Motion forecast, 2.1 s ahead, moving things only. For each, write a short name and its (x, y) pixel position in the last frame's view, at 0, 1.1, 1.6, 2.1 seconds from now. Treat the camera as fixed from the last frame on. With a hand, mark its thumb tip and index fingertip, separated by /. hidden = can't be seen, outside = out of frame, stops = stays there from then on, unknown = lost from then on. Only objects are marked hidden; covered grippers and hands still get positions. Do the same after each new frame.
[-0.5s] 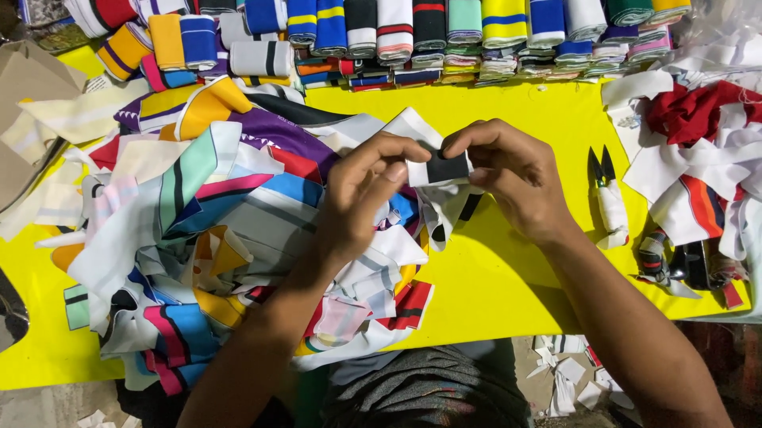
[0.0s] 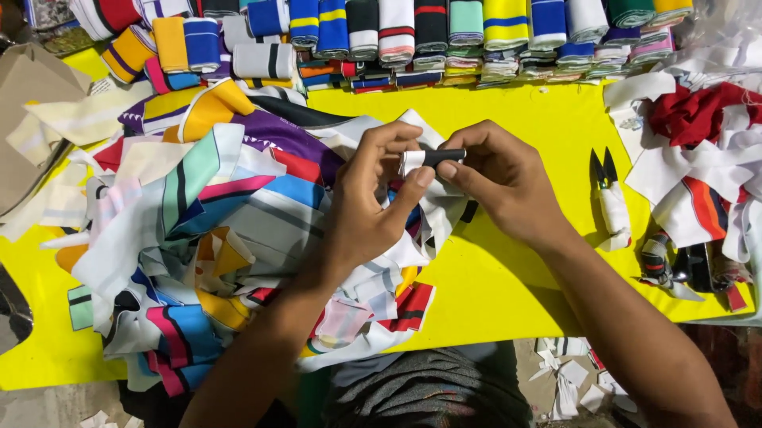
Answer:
left hand: (423, 168)/(420, 138) (414, 160)/(424, 160) (413, 165)/(421, 151) (424, 170)/(424, 152)

